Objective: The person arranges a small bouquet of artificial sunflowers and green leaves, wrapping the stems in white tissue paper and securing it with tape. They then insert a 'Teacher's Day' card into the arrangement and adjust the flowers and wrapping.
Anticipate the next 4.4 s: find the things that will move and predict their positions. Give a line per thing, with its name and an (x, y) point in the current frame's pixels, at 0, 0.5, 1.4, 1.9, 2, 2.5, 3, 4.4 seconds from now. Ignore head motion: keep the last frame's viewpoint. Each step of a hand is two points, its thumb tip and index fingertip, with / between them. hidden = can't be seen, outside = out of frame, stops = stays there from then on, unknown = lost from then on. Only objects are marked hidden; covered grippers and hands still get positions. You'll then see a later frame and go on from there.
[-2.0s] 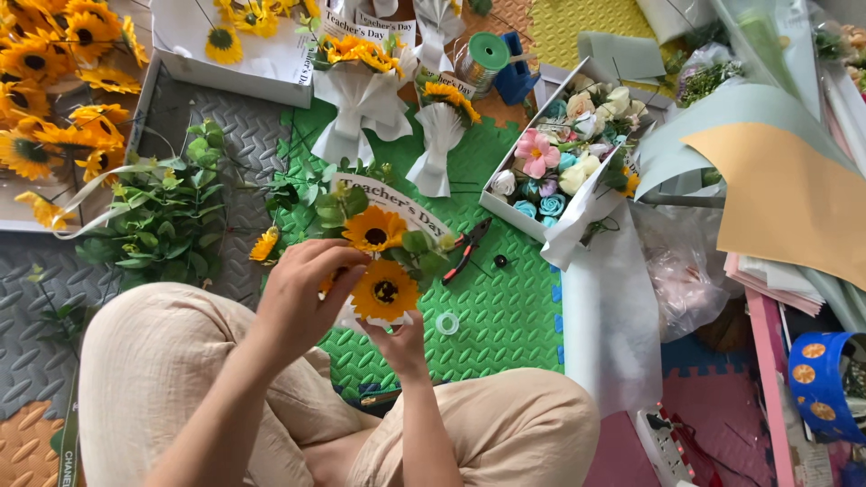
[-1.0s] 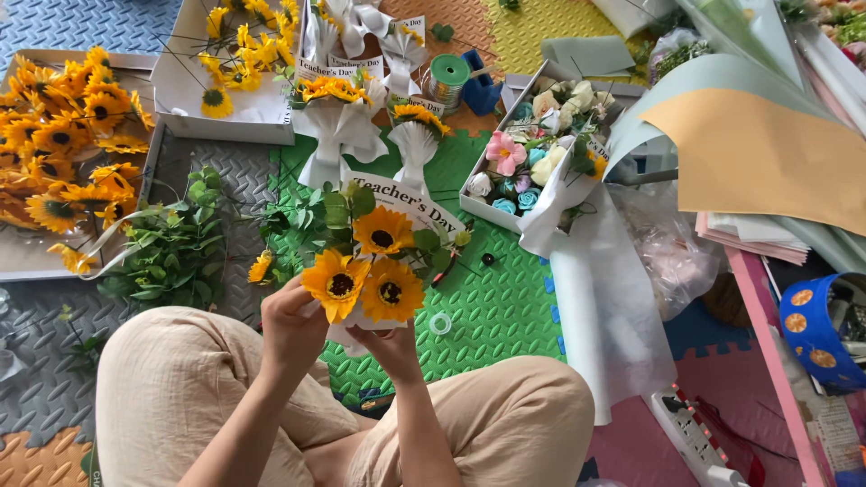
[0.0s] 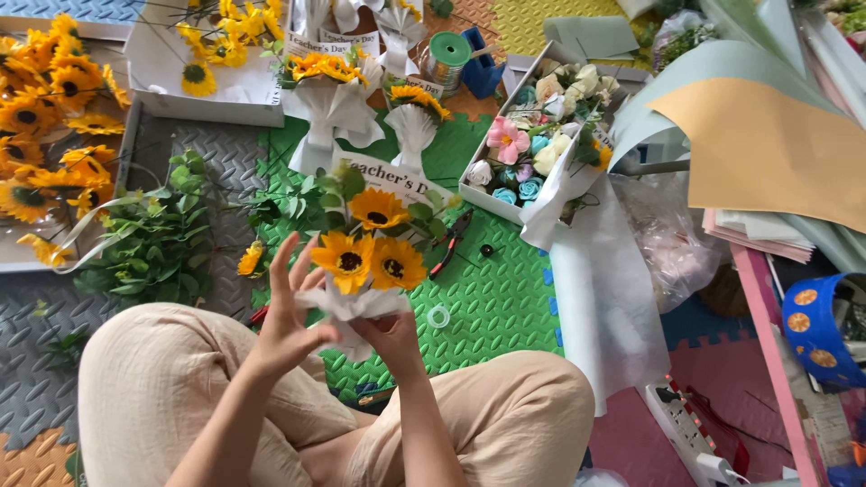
sunflower bouquet in white wrap with Teacher's Day card: (374, 249) (357, 255) (367, 265) (364, 268) (364, 265) (341, 245) (345, 257) (373, 257)
left hand: (340, 340)/(291, 232) (344, 311)/(337, 289) (344, 316)/(331, 306) (348, 316)/(337, 310) (349, 317)/(338, 311) (339, 309)/(335, 287) (335, 295)/(340, 301) (351, 325)/(348, 281)
right hand: (350, 323)/(356, 310) (378, 298)/(385, 278) (375, 306)/(400, 282) (369, 303)/(391, 285) (367, 302)/(390, 284) (342, 320)/(368, 293) (382, 284)/(386, 274) (371, 295)/(363, 299)

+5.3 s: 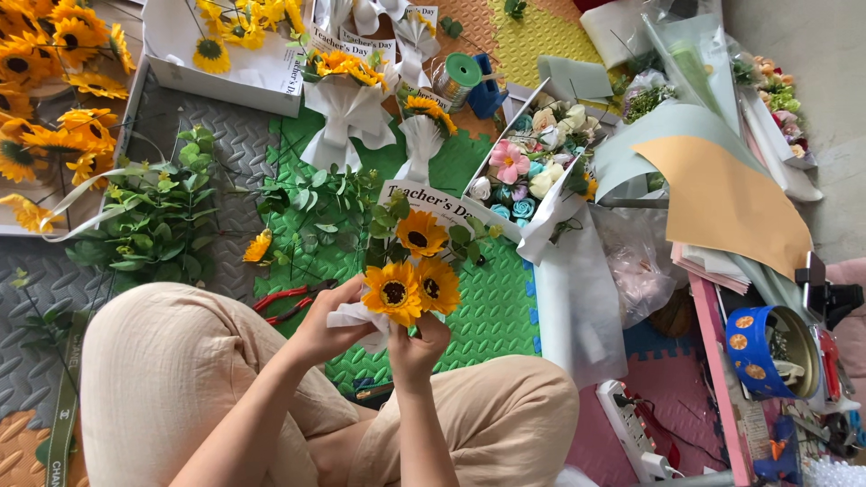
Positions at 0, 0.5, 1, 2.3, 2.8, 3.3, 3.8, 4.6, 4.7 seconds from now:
sunflower bouquet in white wrap with Teacher's Day card: (411, 265) (396, 251) (391, 252) (400, 259) (393, 251) (401, 256) stops
right hand: (394, 306)/(396, 298) (379, 300)/(381, 294) (399, 299)/(414, 291) (402, 296)/(394, 290) (449, 294)/(444, 283) (413, 289)/(421, 281) (409, 296)/(416, 287) (409, 296)/(416, 290) (406, 304)/(417, 300)

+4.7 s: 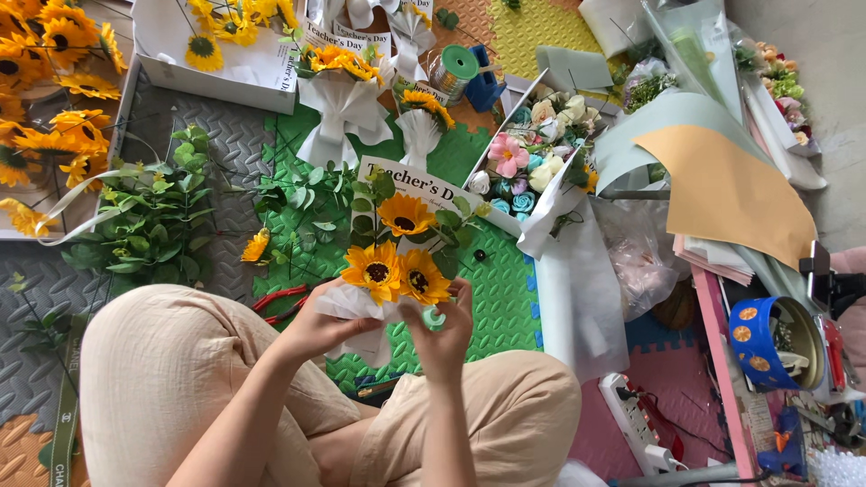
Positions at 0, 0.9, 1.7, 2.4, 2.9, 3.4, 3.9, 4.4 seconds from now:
sunflower bouquet in white wrap with Teacher's Day card: (396, 254) (414, 268) (413, 271) (416, 276) (415, 279) stops
left hand: (376, 325)/(374, 297) (380, 324)/(382, 288) (390, 329)/(389, 299) (385, 332)/(387, 297) (385, 332)/(389, 301) (378, 329)/(385, 284) stops
right hand: (403, 302)/(414, 297) (421, 267)/(429, 258) (417, 276)/(430, 258) (416, 265)/(428, 261) (425, 271)/(424, 284) (466, 251)/(440, 256) (418, 262)/(427, 276) (417, 266)/(423, 274)

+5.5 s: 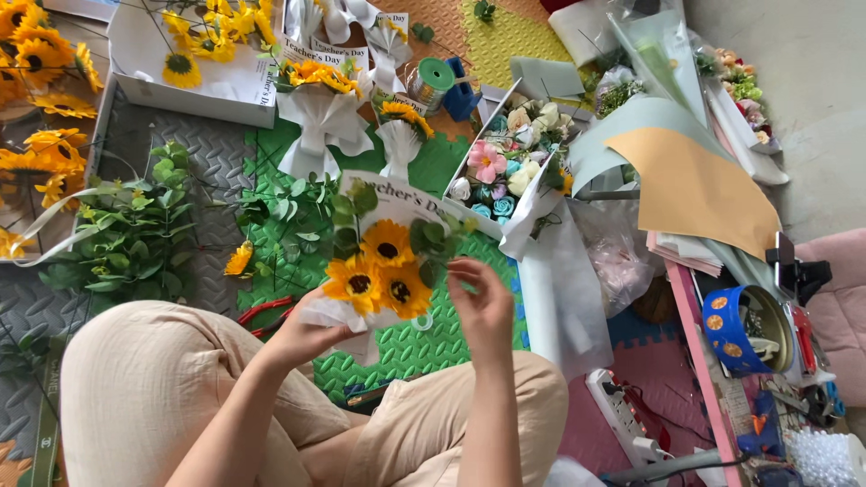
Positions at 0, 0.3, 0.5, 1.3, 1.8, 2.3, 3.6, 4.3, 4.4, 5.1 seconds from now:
right hand: (448, 278)/(447, 268) (434, 267)/(436, 255) (426, 259)/(432, 250) (425, 272)/(435, 263) (423, 279)/(433, 271) (420, 285)/(429, 272) (407, 290)/(400, 285) (412, 301)/(397, 274) (416, 295)/(397, 268) (382, 298)/(396, 253)

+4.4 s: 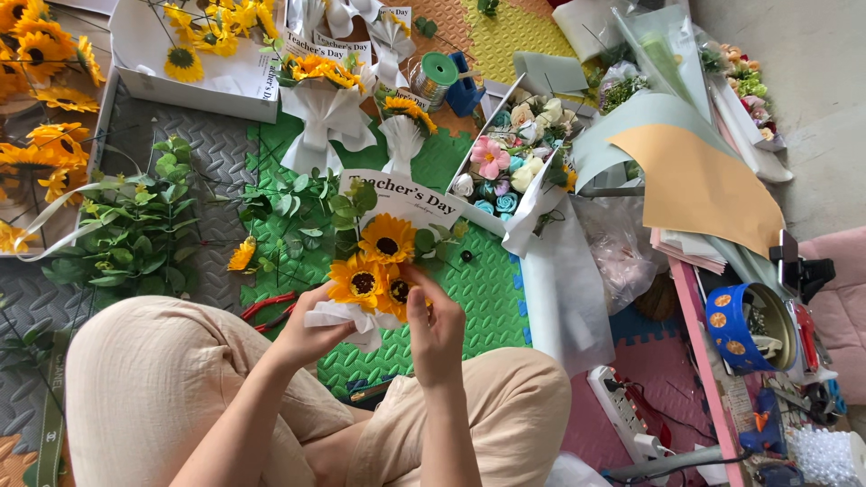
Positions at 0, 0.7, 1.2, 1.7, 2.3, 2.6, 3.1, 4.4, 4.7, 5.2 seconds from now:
sunflower bouquet in white wrap with Teacher's Day card: (382, 265) (375, 261) (378, 259) (376, 262) (379, 262) (374, 262) (386, 272) (371, 277) (380, 276) (377, 282)
left hand: (366, 323)/(364, 300) (362, 325)/(360, 306) (362, 323)/(360, 301) (368, 325)/(363, 301) (365, 327)/(363, 305) (362, 327)/(362, 308) (370, 327)/(368, 306) (369, 331)/(366, 320) stops
right hand: (419, 288)/(400, 262) (385, 291)/(399, 247) (407, 296)/(424, 256) (399, 275)/(405, 245) (424, 268)/(406, 244) (416, 281)/(408, 262) (421, 273)/(413, 255) (390, 293)/(394, 251) (383, 292)/(398, 240) (392, 297)/(406, 234)

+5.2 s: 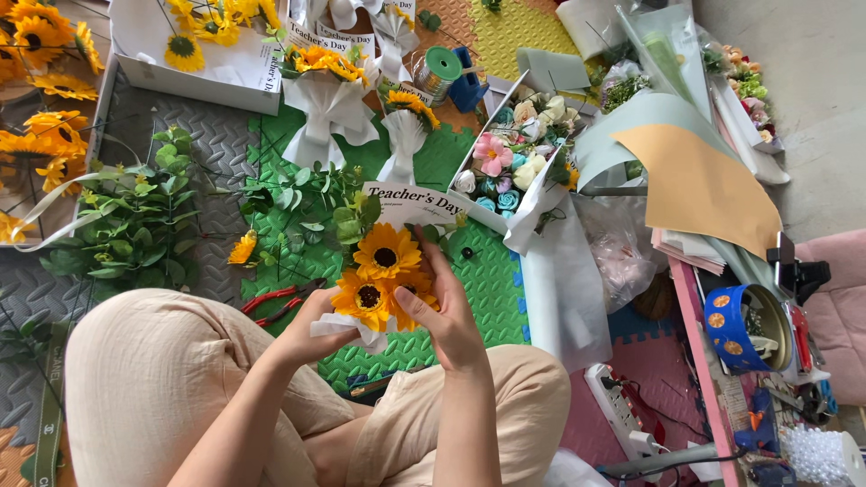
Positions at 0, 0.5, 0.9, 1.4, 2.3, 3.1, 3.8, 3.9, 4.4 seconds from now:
sunflower bouquet in white wrap with Teacher's Day card: (383, 276) (380, 272) (378, 271) (386, 275) (388, 277) (393, 265) (393, 253) (394, 255) (388, 270)
left hand: (369, 330)/(368, 314) (369, 332)/(371, 316) (365, 333)/(368, 314) (367, 332)/(369, 313) (365, 338)/(367, 319) (370, 334)/(370, 302) (375, 316)/(377, 291) (362, 281)/(372, 267) (350, 290)/(352, 272)
right hand: (400, 290)/(414, 228) (420, 295)/(417, 229) (410, 297)/(426, 227) (410, 290)/(412, 250) (437, 286)/(419, 268) (443, 281)/(457, 251) (383, 306)/(389, 291) (384, 307)/(389, 290) (418, 294)/(406, 275)

